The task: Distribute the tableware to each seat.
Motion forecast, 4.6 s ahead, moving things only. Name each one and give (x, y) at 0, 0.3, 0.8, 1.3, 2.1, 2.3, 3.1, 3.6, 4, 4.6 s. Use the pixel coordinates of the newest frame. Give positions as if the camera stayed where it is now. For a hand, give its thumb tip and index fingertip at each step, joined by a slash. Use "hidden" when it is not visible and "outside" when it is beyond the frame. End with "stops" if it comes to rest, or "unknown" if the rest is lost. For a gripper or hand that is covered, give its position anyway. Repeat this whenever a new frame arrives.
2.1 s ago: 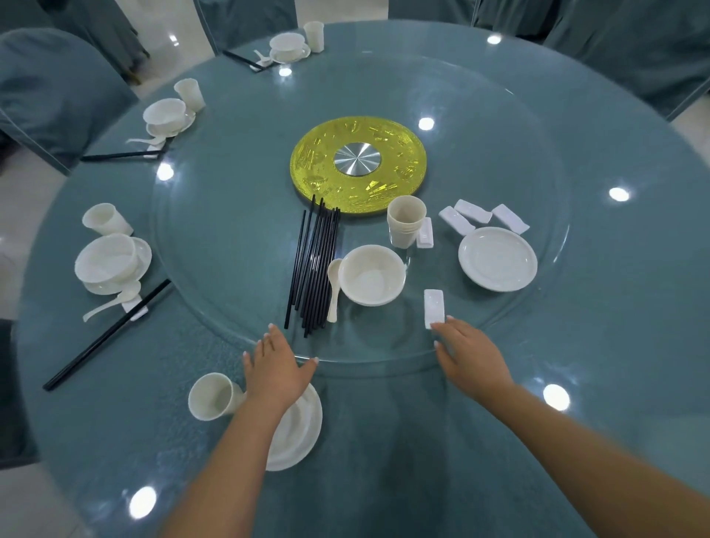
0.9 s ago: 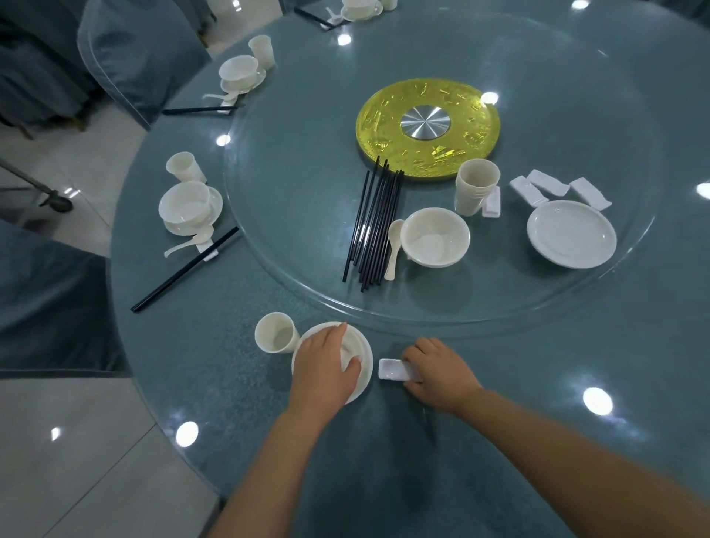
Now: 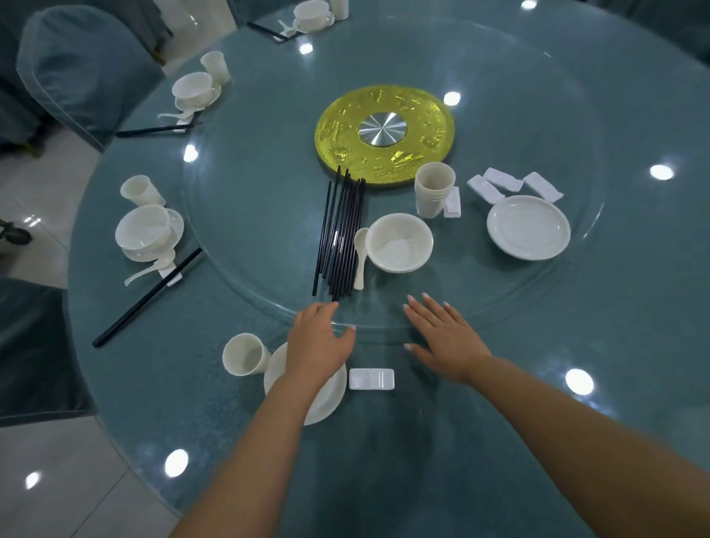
white soup spoon: (361, 254) (361, 254) (372, 249) (356, 254) (366, 367) (362, 382) (360, 383) (361, 384) (360, 397) (360, 397)
left hand: (352, 322)/(335, 299) (364, 283)/(353, 279) (374, 271)/(366, 281) (360, 280)/(360, 299) (375, 400)/(378, 414) (371, 415)/(373, 426) (360, 415)/(365, 424) (356, 416)/(360, 423) (341, 403)/(346, 411) (345, 291)/(339, 289)
right hand: (407, 341)/(406, 299) (418, 336)/(415, 297) (425, 335)/(420, 297) (422, 336)/(416, 297) (413, 367)/(408, 341) (394, 380)/(389, 350) (384, 385)/(376, 360) (383, 388)/(376, 364) (380, 352)/(378, 336) (424, 305)/(424, 296)

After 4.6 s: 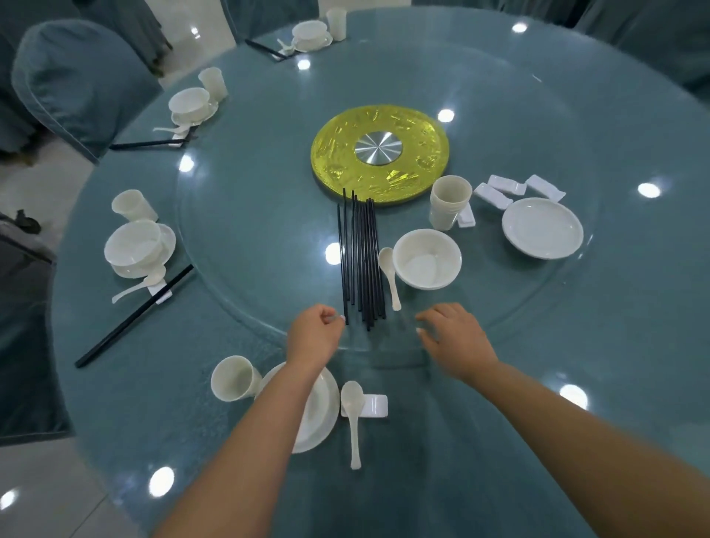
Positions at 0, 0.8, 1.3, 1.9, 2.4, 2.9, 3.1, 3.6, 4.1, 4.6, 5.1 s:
pair of black chopsticks: (343, 262) (343, 253) (322, 263) (399, 325) (391, 329) (381, 363) (379, 367) (383, 374) (381, 374) (395, 450) (392, 473)
left hand: (339, 314)/(333, 311) (343, 285)/(334, 291) (330, 302)/(330, 316) (397, 381)/(401, 377) (398, 373)/(400, 364) (393, 404)/(396, 389) (393, 406)/(395, 394) (392, 411)/(397, 391) (390, 408)/(395, 392) (346, 415)/(352, 404) (328, 421)/(334, 411)
right hand: (420, 329)/(419, 319) (428, 321)/(427, 308) (419, 333)/(420, 299) (401, 277)/(390, 286) (384, 297)/(376, 300) (370, 332)/(369, 328) (369, 340)/(371, 333) (370, 352)/(374, 343) (368, 355)/(373, 350) (386, 436)/(398, 434) (385, 455)/(394, 457)

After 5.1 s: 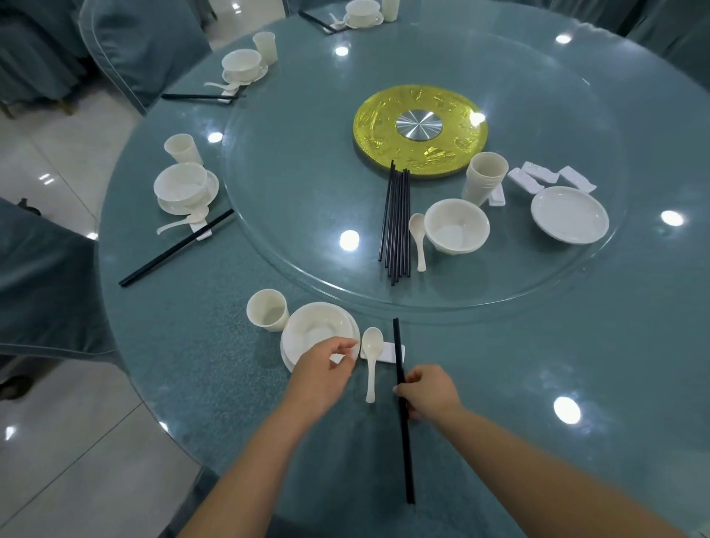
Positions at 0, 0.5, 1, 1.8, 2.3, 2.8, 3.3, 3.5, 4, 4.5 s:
left hand: (354, 349)/(360, 342) (347, 352)/(353, 343) (329, 346)/(335, 334) (283, 351)/(272, 328) (276, 340)/(260, 310) (290, 372)/(285, 364) (279, 371)/(269, 359) (268, 365)/(261, 349) (347, 340)/(348, 326) (344, 339)/(345, 324)
right hand: (398, 393)/(406, 394) (395, 389)/(405, 389) (398, 355)/(408, 365) (293, 307)/(289, 279) (284, 313)/(272, 290) (333, 309)/(327, 300) (331, 316)/(327, 306) (336, 308)/(333, 291) (416, 347)/(416, 327) (400, 360)/(400, 340)

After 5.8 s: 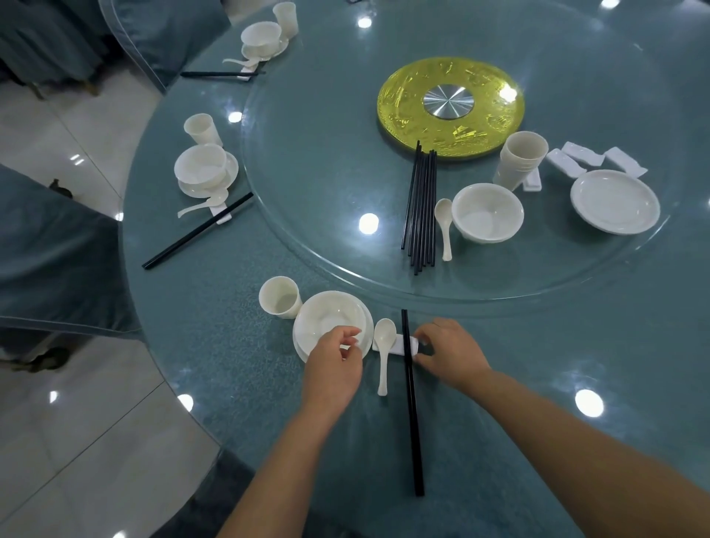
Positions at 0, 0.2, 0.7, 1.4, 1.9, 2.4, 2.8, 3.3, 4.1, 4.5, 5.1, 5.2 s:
pair of black chopsticks: (413, 400) (413, 400) (411, 403) (407, 400) (399, 381) stops
left hand: (353, 343)/(360, 328) (355, 342)/(361, 329) (362, 350)/(369, 340) (362, 354)/(370, 344) (397, 320)/(397, 294) (446, 325)/(443, 286) (471, 331)/(463, 287) (499, 336)/(486, 302) outside/(661, 537) outside unknown
right hand: (413, 349)/(415, 336) (421, 354)/(420, 331) (404, 387)/(422, 379) (401, 381)/(418, 374) (481, 309)/(489, 291) (531, 325)/(512, 290) (536, 322)/(536, 284) (546, 323)/(549, 288) outside outside unknown

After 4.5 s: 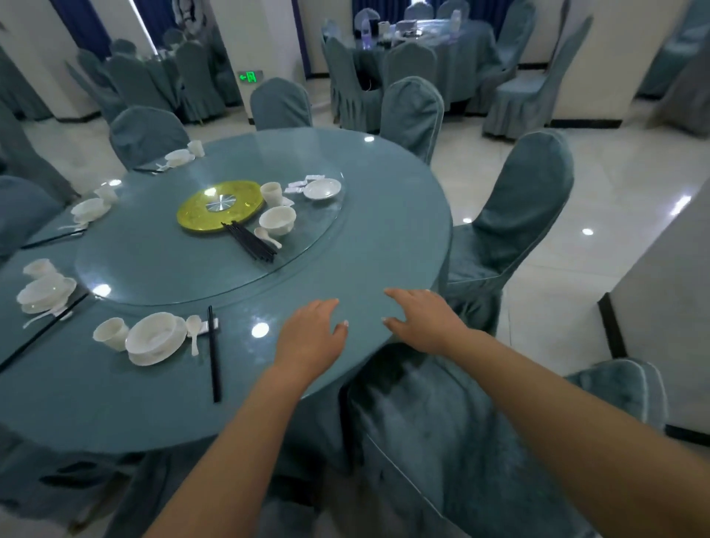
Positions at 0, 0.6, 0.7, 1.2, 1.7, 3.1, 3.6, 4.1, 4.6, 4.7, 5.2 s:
left hand: (343, 319)/(333, 295) (617, 313)/(587, 282) (648, 303)/(616, 274) (652, 244)/(635, 231) (569, 202)/(551, 193) (387, 192)/(370, 192) (343, 217)/(329, 215) (319, 228)/(298, 225) (321, 238)/(296, 229) (320, 239)/(295, 230) (313, 219)/(296, 217)
right hand: (382, 316)/(386, 286) (657, 321)/(635, 285) (682, 312)/(661, 277) (679, 249)/(660, 222) (596, 197)/(578, 179) (400, 177)/(382, 172) (356, 194)/(343, 191) (334, 208)/(318, 204) (327, 219)/(309, 218) (325, 218)/(307, 217) (315, 190)/(319, 193)

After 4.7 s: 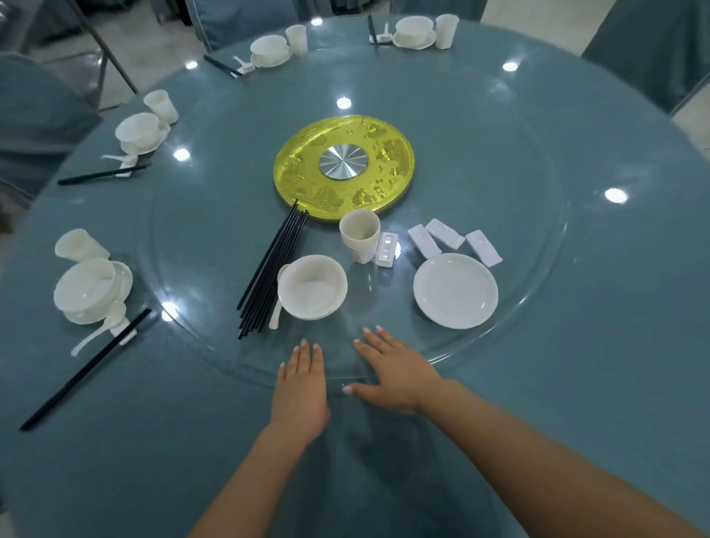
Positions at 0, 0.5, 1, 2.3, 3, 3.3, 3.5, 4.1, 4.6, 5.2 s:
small white plate: (455, 291) (455, 291) (422, 306) (346, 348) (256, 448) (246, 456) (250, 455) (258, 453) stops
left hand: (319, 388)/(313, 335) (344, 353)/(340, 316) (393, 293)/(378, 298) (302, 354)/(309, 352) (216, 470)/(220, 468) (208, 477)/(209, 473) (210, 488)/(207, 479) (212, 440)/(209, 425) (264, 311)/(256, 304) (296, 301)/(289, 291)
right hand: (345, 386)/(354, 333) (404, 316)/(413, 322) (464, 299)/(471, 300) (394, 350)/(392, 320) (367, 405)/(365, 357) (332, 409)/(325, 361) (316, 412)/(305, 364) (337, 395)/(332, 344) (336, 297)/(354, 284) (344, 285)/(350, 277)

